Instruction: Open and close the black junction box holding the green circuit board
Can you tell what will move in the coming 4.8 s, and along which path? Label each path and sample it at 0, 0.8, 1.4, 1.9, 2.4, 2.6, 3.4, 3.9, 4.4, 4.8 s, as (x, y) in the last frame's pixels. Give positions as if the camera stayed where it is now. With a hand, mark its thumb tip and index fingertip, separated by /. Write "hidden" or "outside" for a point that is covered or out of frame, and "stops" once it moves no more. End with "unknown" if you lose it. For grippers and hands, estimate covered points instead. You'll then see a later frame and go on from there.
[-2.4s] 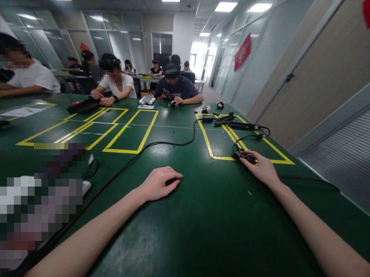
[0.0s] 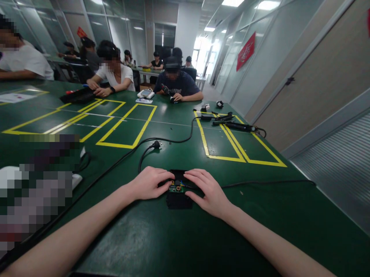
green circuit board with black power cord: (176, 187) (176, 186) (175, 183) (175, 186) (179, 179) (181, 181) (181, 195) (179, 193) (178, 187) (178, 187)
black junction box base: (179, 202) (179, 200) (179, 201) (179, 200) (179, 200) (179, 200) (179, 200) (179, 200) (178, 189) (177, 189)
left hand: (188, 183)/(191, 183) (191, 190)/(189, 182) (190, 185)/(191, 178) (178, 187)/(178, 185) (184, 176)/(180, 181) (185, 175)/(178, 183) (189, 184)/(175, 193) (182, 187)/(174, 191) (182, 184)/(175, 187) (185, 181)/(177, 186)
right hand: (204, 191)/(199, 177) (206, 190)/(201, 179) (205, 194)/(201, 176) (211, 188)/(211, 189) (213, 181)/(212, 185) (215, 181)/(216, 187) (215, 188)/(220, 197) (214, 189)/(215, 193) (213, 188)/(207, 186) (212, 188)/(204, 184)

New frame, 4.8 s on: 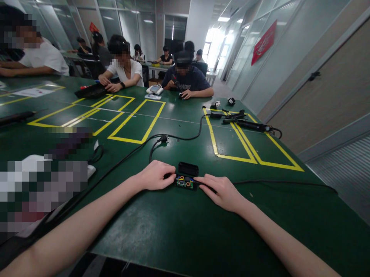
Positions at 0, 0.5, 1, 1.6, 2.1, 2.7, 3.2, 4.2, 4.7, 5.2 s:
black junction box base: (185, 185) (185, 184) (186, 182) (186, 180) (187, 181) (187, 181) (188, 183) (190, 184) stops
black junction box lid: (188, 169) (188, 169) (188, 169) (188, 169) (187, 166) (187, 169) (190, 178) (192, 180) (194, 180) (194, 177)
left hand: (192, 177)/(184, 181) (192, 179)/(191, 178) (194, 179)/(198, 177) (196, 177)/(195, 180) (194, 177)/(201, 173) (195, 178)/(200, 170) (197, 186)/(208, 177) (201, 187)/(209, 181) (200, 185)/(212, 179) (202, 183)/(211, 173)
right hand: (219, 186)/(211, 181) (215, 187)/(211, 182) (214, 189)/(213, 184) (211, 187)/(213, 187) (212, 179)/(206, 169) (216, 180)/(208, 170) (216, 186)/(208, 178) (209, 191)/(208, 183) (207, 191)/(208, 181) (208, 188)/(205, 174)

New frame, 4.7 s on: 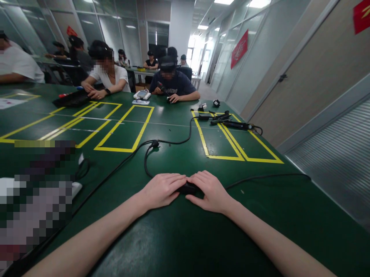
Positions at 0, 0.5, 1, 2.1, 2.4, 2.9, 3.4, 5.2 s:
black junction box base: (188, 192) (188, 190) (185, 188) (192, 191) (201, 167) (265, 143) (248, 156) (246, 155)
black junction box lid: (188, 188) (188, 185) (185, 184) (192, 186) (202, 164) (265, 140) (249, 153) hidden
left hand: (195, 191)/(206, 183) (197, 188)/(205, 178) (196, 189)/(205, 178) (198, 190)/(208, 180) (193, 181)/(207, 172) (195, 183)/(205, 177) (195, 184)/(203, 181) (193, 183)/(199, 181)
right hand: (202, 196)/(203, 186) (203, 192)/(199, 179) (205, 192)/(198, 181) (205, 197)/(206, 187) (225, 171)/(228, 168) (280, 142)/(290, 148) (264, 157)/(270, 156) (273, 155)/(278, 151)

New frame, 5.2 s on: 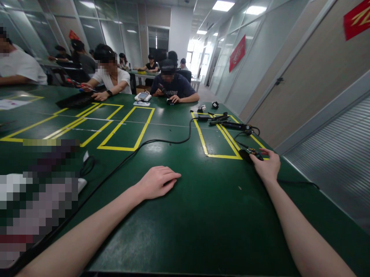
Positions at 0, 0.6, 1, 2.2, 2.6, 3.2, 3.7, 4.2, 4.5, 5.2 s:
green circuit board with black power cord: (255, 154) (236, 156) (191, 191) (187, 185) (185, 182) (183, 179) (186, 188) (185, 188) (184, 184) (184, 182)
black junction box base: (245, 155) (226, 156) (188, 201) (185, 199) (184, 194) (186, 189) (186, 189) (186, 189) (186, 189) (186, 184)
black junction box lid: hidden hidden (188, 179) (185, 174) (184, 171) (184, 169) stops
left hand: (193, 180)/(199, 178) (194, 181)/(199, 180) (201, 194)/(204, 179) (198, 187)/(198, 182) (194, 181)/(196, 176) (188, 171)/(180, 178) (189, 172)/(176, 185) (189, 173)/(177, 184) (188, 171)/(176, 181) (190, 172)/(180, 182)
right hand: (270, 154)/(275, 150) (248, 158)/(251, 155) (212, 194)/(205, 186) (208, 190)/(202, 184) (210, 184)/(203, 175) (219, 176)/(219, 179) (220, 177)/(230, 187) (218, 177)/(229, 187) (216, 177)/(221, 186) (214, 179)/(213, 186)

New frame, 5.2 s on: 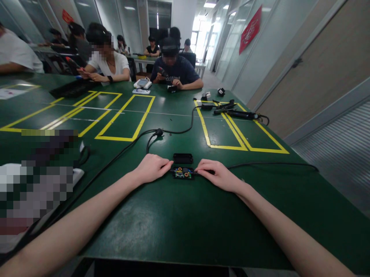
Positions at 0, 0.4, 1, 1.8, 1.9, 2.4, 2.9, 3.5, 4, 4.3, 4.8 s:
black junction box lid: (183, 158) (183, 158) (182, 161) (183, 170) (182, 171) (183, 171) (181, 172) (180, 171) (181, 168) stops
left hand: (190, 163)/(180, 173) (192, 163)/(183, 171) (197, 183)/(196, 164) (197, 181)/(200, 168) (197, 181)/(200, 169) (198, 181)/(203, 168) (197, 181)/(200, 168) (193, 180)/(200, 168) (188, 175)/(196, 168) (191, 174)/(196, 168) (194, 175)/(199, 164)
right hand: (214, 171)/(213, 178) (211, 172)/(216, 180) (210, 170)/(204, 166) (213, 176)/(214, 176) (211, 179)/(211, 176) (210, 181)/(211, 176) (208, 180)/(207, 175) (207, 180)/(203, 172) (200, 179)/(198, 169) (197, 177)/(198, 169) (197, 177)/(196, 167)

